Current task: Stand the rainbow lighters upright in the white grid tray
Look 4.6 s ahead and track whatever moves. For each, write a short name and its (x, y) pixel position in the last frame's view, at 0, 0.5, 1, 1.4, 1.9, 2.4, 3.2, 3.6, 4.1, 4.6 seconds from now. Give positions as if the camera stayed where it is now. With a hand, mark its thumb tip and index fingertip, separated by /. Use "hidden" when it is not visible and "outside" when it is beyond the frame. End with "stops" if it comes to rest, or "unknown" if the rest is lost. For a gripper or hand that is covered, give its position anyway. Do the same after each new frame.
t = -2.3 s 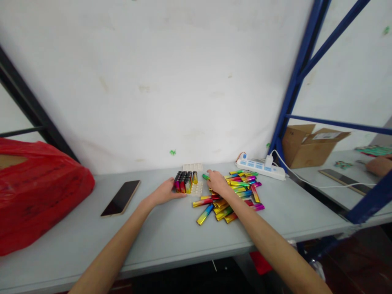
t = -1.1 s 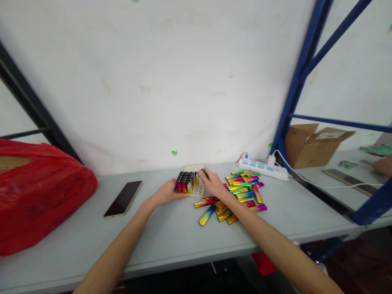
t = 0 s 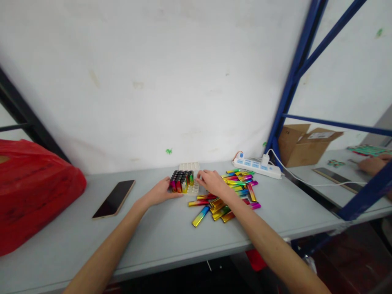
red and gold lighter: hidden (211, 183) (208, 169) (207, 169) (206, 171) (204, 172) (200, 176) (193, 178) stops
right hand: (196, 179)/(198, 178) (215, 184)/(215, 184) (209, 170)/(208, 169) (206, 165)/(205, 167) (198, 169)/(204, 178) (198, 171)/(201, 177) (193, 174)/(198, 180) (188, 179)/(192, 180) (188, 186)/(198, 188) (202, 198)/(204, 195)

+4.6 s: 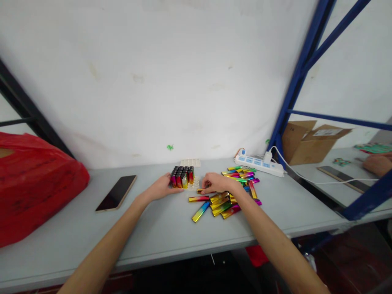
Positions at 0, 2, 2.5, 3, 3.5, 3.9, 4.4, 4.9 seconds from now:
red and gold lighter: (204, 191) (201, 171) (200, 169) (192, 177) stops
blue and gold lighter: (200, 212) (200, 212) (200, 212) (200, 212) (200, 212) (200, 212) (198, 207) (193, 178)
right hand: (202, 194)/(205, 192) (194, 168)/(200, 179) (195, 168)/(196, 174) (189, 177)/(193, 180) (190, 180)/(192, 179) (189, 187)/(195, 188) (198, 219)/(196, 211) (190, 174)/(197, 175)

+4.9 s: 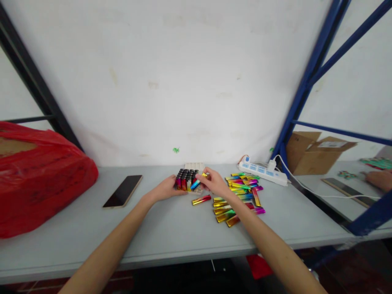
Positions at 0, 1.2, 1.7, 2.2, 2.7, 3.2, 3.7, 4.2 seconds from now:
right hand: (196, 177)/(202, 178) (197, 173)/(203, 185) (192, 180)/(201, 190) (196, 175)/(201, 185) (194, 181)/(199, 186) (193, 185)/(194, 186) (193, 187)/(198, 187) (198, 206)/(197, 202)

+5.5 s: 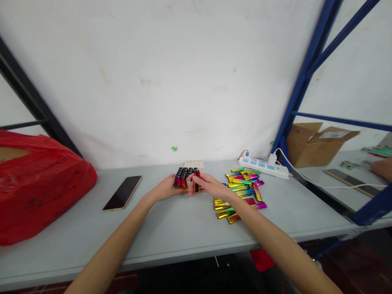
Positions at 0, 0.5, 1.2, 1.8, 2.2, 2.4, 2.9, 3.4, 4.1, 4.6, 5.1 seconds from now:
blue and gold lighter: hidden hidden hidden hidden hidden hidden (217, 177) (213, 177) (211, 168) (209, 174) (208, 171)
right hand: (192, 176)/(189, 182) (193, 175)/(203, 185) (198, 170)/(202, 177) (201, 178)/(202, 178) (213, 174)/(208, 171) (224, 174)/(222, 170) (221, 177)/(221, 175) (217, 179)/(216, 176) (209, 162)/(209, 163) (208, 166)/(210, 178) (207, 163)/(202, 172)

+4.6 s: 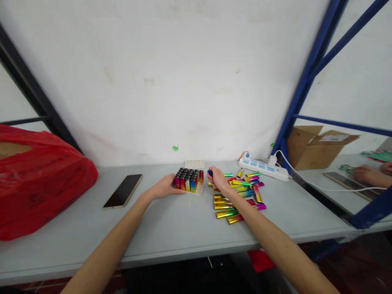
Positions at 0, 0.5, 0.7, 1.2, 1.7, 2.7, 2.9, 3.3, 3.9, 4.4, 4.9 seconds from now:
blue and gold lighter: (210, 174) (209, 171) (208, 171) (202, 177) stops
blue and gold lighter: hidden hidden hidden hidden hidden (213, 175) (214, 175) (212, 172) (209, 170) (212, 166) (209, 173)
right hand: (209, 166)/(211, 178) (208, 163)/(203, 172) (203, 169)/(204, 172) (202, 176)/(203, 176) (201, 179)/(202, 176) (209, 177)/(210, 175) (208, 175)/(209, 173) (206, 171)/(212, 171) (204, 169)/(212, 174) (209, 162)/(206, 167) (207, 164)/(209, 178)

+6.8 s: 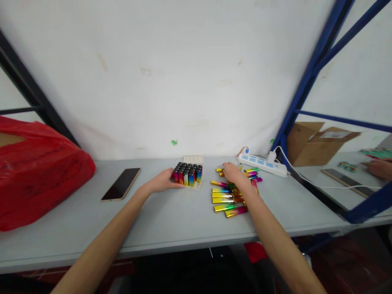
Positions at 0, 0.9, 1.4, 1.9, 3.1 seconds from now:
green and gold lighter: (222, 170) (212, 163) (209, 164) (208, 166) (198, 178)
right hand: (225, 168)/(222, 166) (208, 159)/(210, 165) (202, 162)/(207, 172) (202, 163)/(205, 170) (192, 181)/(197, 177)

